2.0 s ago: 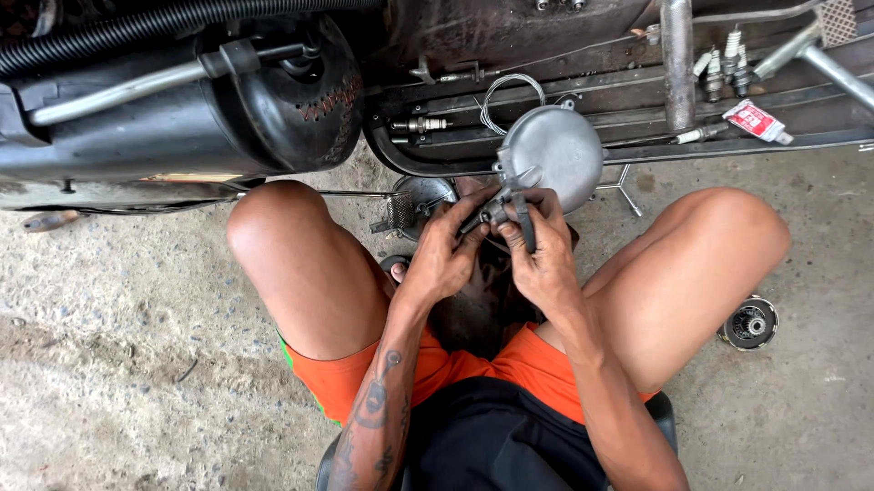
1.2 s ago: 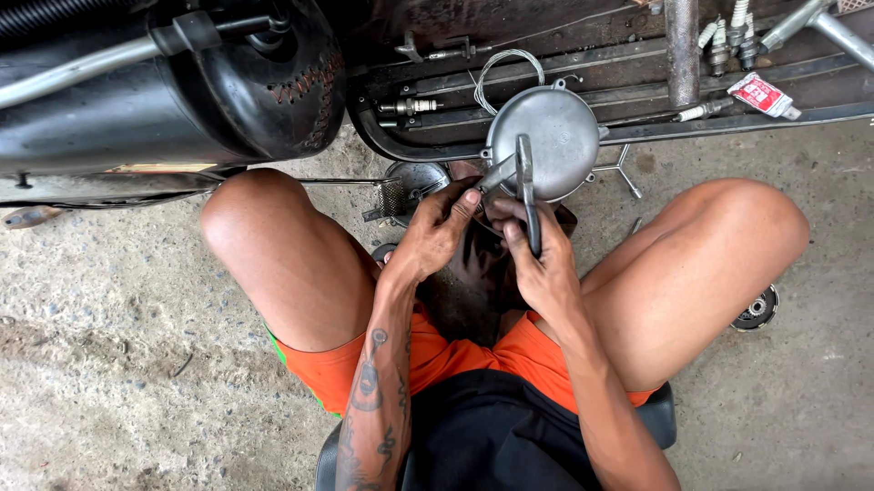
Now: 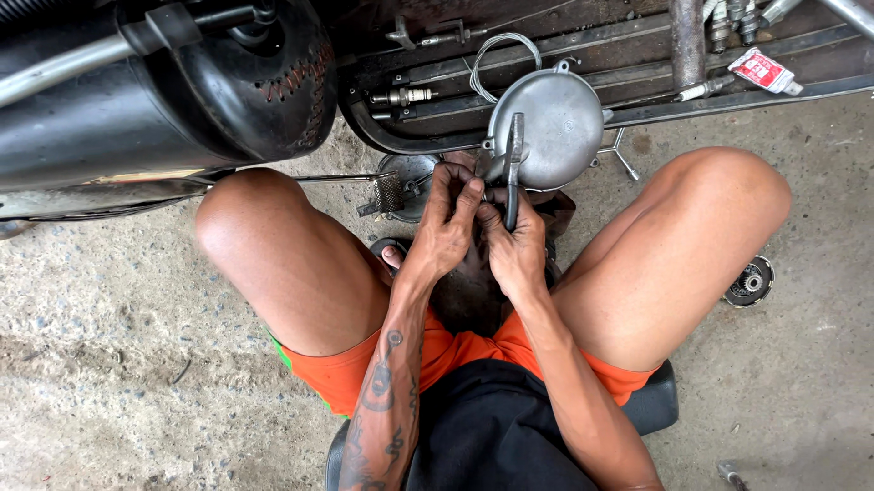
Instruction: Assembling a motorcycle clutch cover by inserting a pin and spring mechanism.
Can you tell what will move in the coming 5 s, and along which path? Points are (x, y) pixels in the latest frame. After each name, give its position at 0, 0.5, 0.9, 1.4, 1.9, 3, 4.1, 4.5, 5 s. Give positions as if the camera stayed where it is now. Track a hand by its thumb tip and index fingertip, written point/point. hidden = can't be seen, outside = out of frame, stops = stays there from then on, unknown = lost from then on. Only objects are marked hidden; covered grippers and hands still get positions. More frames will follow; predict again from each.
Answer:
black-handled pliers: (513, 169) (529, 175) (539, 168) (543, 167) (549, 169) (532, 192) stops
small coil spring: (489, 195) (494, 192) (498, 189) hidden hidden (506, 207) stops
left hand: (475, 180)/(474, 181) (481, 179)/(478, 179) (480, 176)/(476, 175) (476, 173)/(480, 178) (492, 181)/(489, 185) (496, 188)/(489, 186) (492, 193)/(489, 184) (493, 197)/(489, 183) (486, 187)/(492, 184)
right hand: (479, 199)/(479, 200) (488, 195)/(484, 200) (492, 191)/(509, 190) (499, 194)/(508, 191) (504, 189)/(515, 191) (497, 204)/(512, 191) (505, 208)/(514, 197) (504, 205)/(513, 190) (502, 212)/(513, 195)

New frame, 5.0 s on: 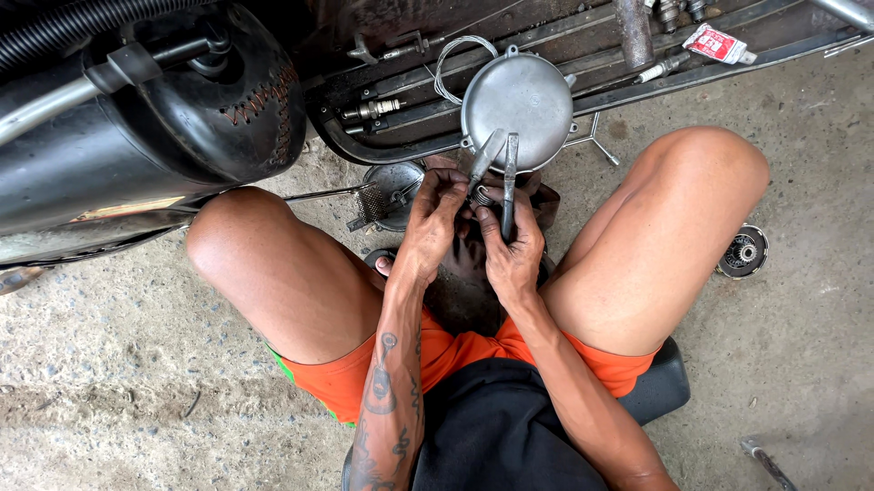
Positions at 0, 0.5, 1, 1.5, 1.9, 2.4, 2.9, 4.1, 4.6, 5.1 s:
round silver clutch cover: (516, 113) (515, 113) (515, 115) (516, 115) (512, 114) (513, 115) (516, 116) (535, 112) stops
black-handled pliers: (509, 184) (520, 179) (525, 174) (518, 183) (487, 177) (489, 170) (490, 173) (528, 188) (521, 176) (522, 178)
small coil spring: (479, 195) (487, 204) (480, 197) (486, 189) (467, 196) (473, 199) hidden hidden (499, 201) hidden
left hand: (461, 183)/(467, 180) (468, 190)/(473, 186) (468, 185)/(475, 190) (452, 181)/(463, 175) (449, 184)/(458, 175) (461, 182)/(463, 175) (469, 183)/(463, 173) (493, 175)/(500, 179) (501, 176)/(503, 191) (515, 179)/(510, 197)
right hand: (479, 205)/(487, 186) (500, 208)/(491, 203) (484, 195)/(480, 206) (487, 202)/(484, 192) (477, 201)/(470, 196) (475, 195)/(473, 193) (475, 193)/(470, 195) (499, 198)/(489, 204) (501, 201)/(496, 199) (510, 201)/(504, 212)

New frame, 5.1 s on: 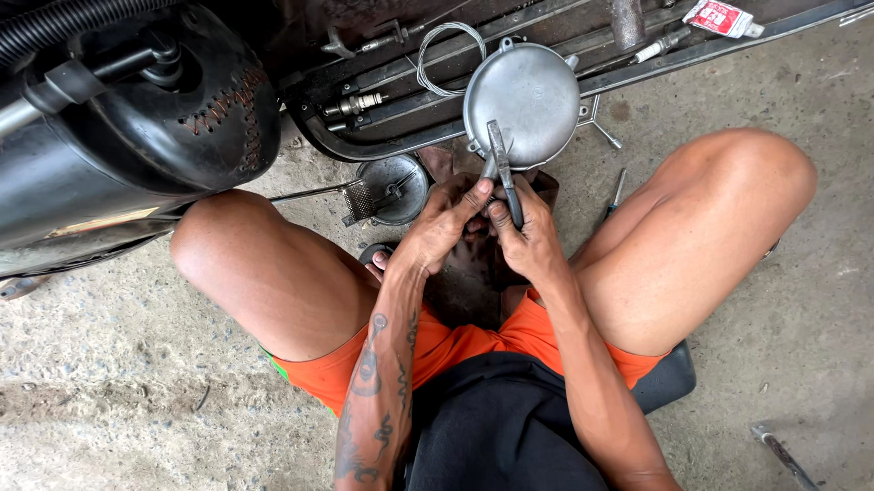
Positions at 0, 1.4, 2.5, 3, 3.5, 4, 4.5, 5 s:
round silver clutch cover: (522, 105) (516, 92) (512, 89) (490, 85) stops
black-handled pliers: (504, 172) (541, 158) (518, 173) (539, 226) (520, 243) (530, 242) (506, 252) (506, 242)
left hand: (496, 173)/(495, 190) (510, 170)/(505, 185) (506, 173)/(502, 188) (493, 167)/(498, 173) (489, 166)/(493, 167) (497, 162)/(504, 167) (505, 157)/(499, 161) (507, 161)/(503, 163)
right hand: (492, 196)/(487, 207) (516, 192)/(526, 180) (500, 193)/(507, 186) (518, 266)/(516, 226) (521, 279)/(510, 257) (524, 284)/(514, 247) (495, 288)/(499, 250) (495, 281)/(494, 240)

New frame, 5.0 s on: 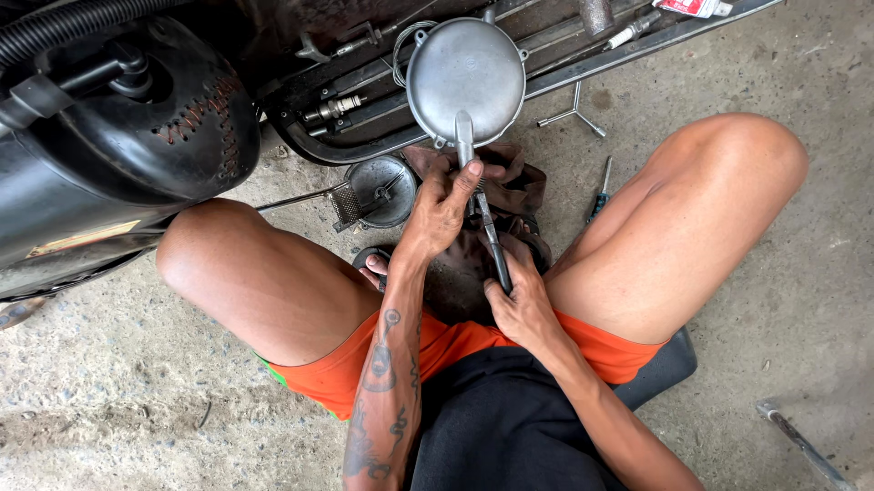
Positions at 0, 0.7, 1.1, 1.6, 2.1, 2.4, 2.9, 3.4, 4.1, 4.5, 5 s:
round silver clutch cover: (466, 83) (467, 85) (468, 83) (467, 83) (468, 84) (467, 83) (465, 83) (464, 83) (470, 87) (465, 86) (447, 86)
black-handled pliers: (492, 237) (497, 240) (501, 238) (499, 241) (499, 241) (502, 242) (511, 234) (513, 233) (516, 231) (540, 229) (503, 168)
small coil spring: (478, 185) hidden hidden hidden hidden hidden hidden hidden hidden (462, 179) (449, 186)
left hand: (483, 156)/(481, 159) (500, 172)/(484, 159) (498, 173)/(480, 160) (499, 180)/(483, 159) (497, 175)/(481, 160) (494, 173)/(479, 162) (496, 173)/(481, 161) (497, 173)/(482, 165) (493, 168)/(483, 167) (492, 173)/(478, 167) (471, 178)/(461, 170)
right hand: (483, 277)/(480, 237) (505, 288)/(488, 238) (508, 285)/(497, 250) (508, 287)/(499, 252) (509, 292)/(479, 252) (513, 296)/(488, 269) (534, 287)/(493, 241) (534, 286)/(489, 239) (551, 263)/(499, 248) (551, 267)/(538, 260) (500, 198)/(492, 193)

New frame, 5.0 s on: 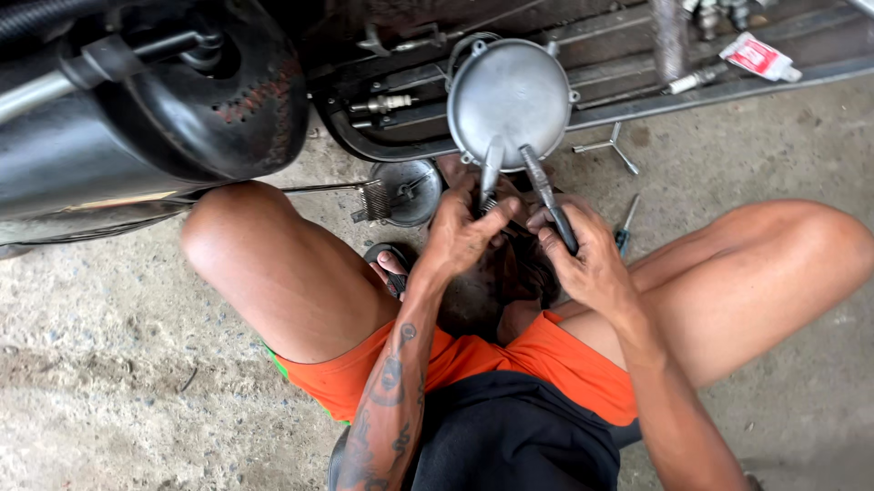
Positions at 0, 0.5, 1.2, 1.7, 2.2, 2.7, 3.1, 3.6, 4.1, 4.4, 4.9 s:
round silver clutch cover: (508, 105) (505, 101) (543, 112) hidden hidden hidden outside outside outside (96, 11) outside
black-handled pliers: (548, 198) (594, 148) (611, 164) (634, 188) stops
small coil spring: (489, 206) (487, 204) (493, 237) (580, 343) hidden hidden hidden hidden (791, 84) (565, 194) (453, 197)
left hand: (514, 202)/(504, 191) (512, 193)/(497, 184) (518, 250)/(521, 224) (654, 420)/(633, 290) unknown
right hand: (541, 229)/(534, 223) (585, 172)/(584, 175) (570, 121)/(612, 69) (654, 425)/(710, 310) unknown

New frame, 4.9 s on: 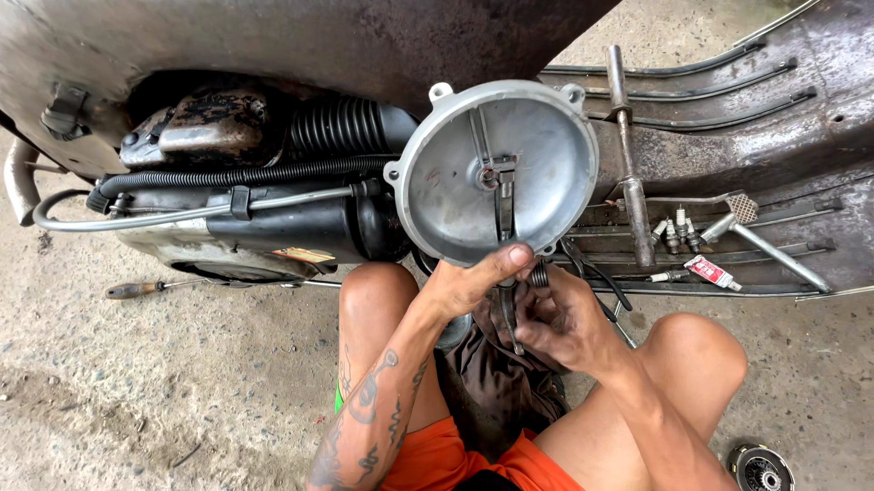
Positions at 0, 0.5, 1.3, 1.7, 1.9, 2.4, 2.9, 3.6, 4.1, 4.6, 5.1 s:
round silver clutch cover: (494, 175) (538, 191) (615, 239) (626, 243) (614, 264) (613, 272) (604, 269) (573, 327) (593, 350) (592, 374) (580, 355)
small coil spring: (538, 276) (533, 295) hidden hidden hidden hidden hidden hidden hidden hidden hidden
left hand: (528, 253)/(522, 279) (558, 270)/(541, 226) (552, 282)/(558, 219) (556, 278)/(560, 259) (549, 288)/(551, 272) (554, 295)/(551, 276) (553, 291)/(552, 274) (540, 375)/(535, 363) (553, 384)/(548, 376) (549, 398)/(546, 386) (542, 375)/(539, 366)
right hand: (511, 335)/(516, 312) (520, 303)/(534, 325) (682, 229)/(657, 227) (693, 245)/(676, 255) (667, 256)/(655, 283) (660, 267)/(657, 298) (651, 273)/(643, 305) (626, 290)/(639, 321) (644, 288)/(634, 315) (636, 296)/(641, 330) (629, 333)/(622, 358)

